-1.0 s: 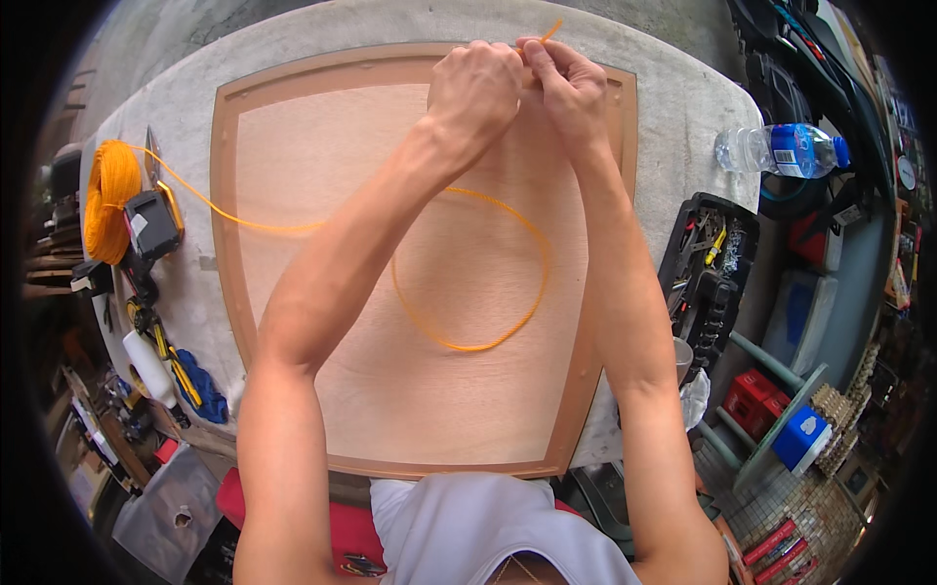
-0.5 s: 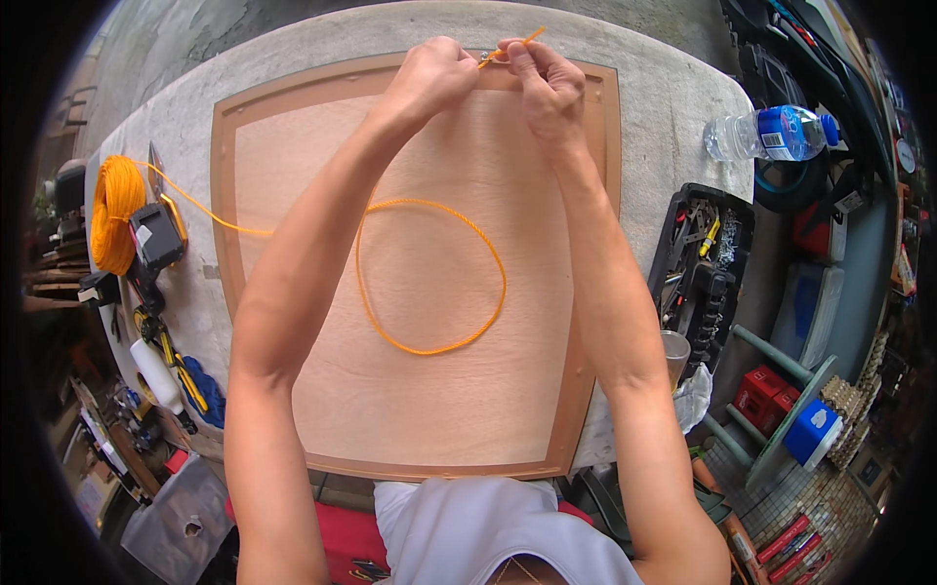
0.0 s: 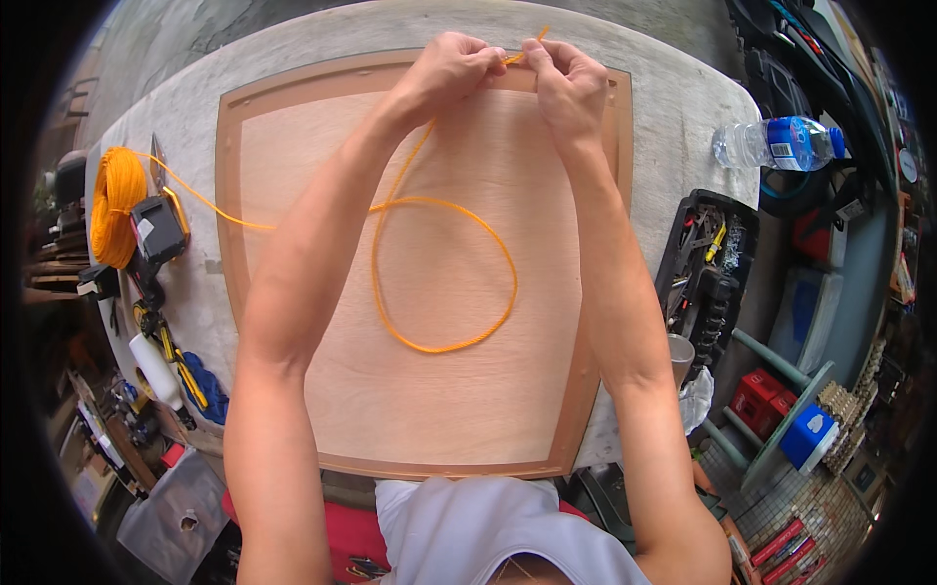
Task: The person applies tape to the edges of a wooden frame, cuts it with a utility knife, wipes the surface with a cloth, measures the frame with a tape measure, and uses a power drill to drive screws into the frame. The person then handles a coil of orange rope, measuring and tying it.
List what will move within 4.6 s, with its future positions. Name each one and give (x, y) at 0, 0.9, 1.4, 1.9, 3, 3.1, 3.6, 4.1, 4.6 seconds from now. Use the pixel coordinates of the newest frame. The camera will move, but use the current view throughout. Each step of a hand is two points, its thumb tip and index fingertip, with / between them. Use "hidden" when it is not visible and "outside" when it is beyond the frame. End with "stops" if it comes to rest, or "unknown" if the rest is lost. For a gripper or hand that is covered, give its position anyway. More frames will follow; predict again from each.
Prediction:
orange rope: (389, 203) (412, 200) (425, 201) (424, 201) (350, 213) (344, 217) (362, 209) (318, 229) (318, 233)
left hand: (506, 49)/(497, 74) (496, 60)/(493, 63) (507, 51)/(505, 50) (498, 48)/(504, 45) (498, 56)/(486, 73) (495, 60)/(485, 75) (481, 59)/(486, 54) (491, 57)/(492, 51) (497, 56)/(494, 51)
right hand: (531, 46)/(523, 55) (508, 50)/(502, 48) (505, 31)/(499, 34) (506, 60)/(500, 45) (513, 43)/(508, 40) (512, 42)/(507, 40) (512, 37)/(501, 43) (510, 45)/(499, 39) (517, 48)/(506, 44)

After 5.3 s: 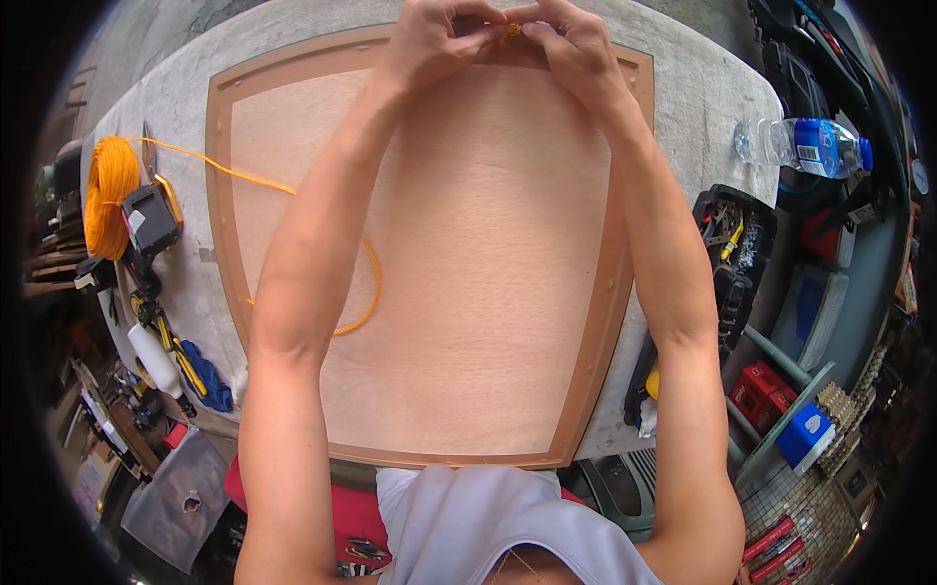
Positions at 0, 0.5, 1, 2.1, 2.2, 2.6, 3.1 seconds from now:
orange rope: (288, 190) (301, 196) (328, 214) (275, 185) (278, 185) (294, 191) (292, 188)
left hand: (499, 28)/(504, 20) (507, 36)/(485, 45) (472, 3)/(470, 33) (501, 19)/(497, 19) (500, 19)/(498, 18) (495, 20)/(494, 16) (488, 26)/(493, 21)
right hand: (531, 28)/outside (523, 43)/outside (512, 38)/(506, 28) (521, 9)/outside (524, 6)/outside (523, 17)/(520, 6) (519, 13)/(511, 11)

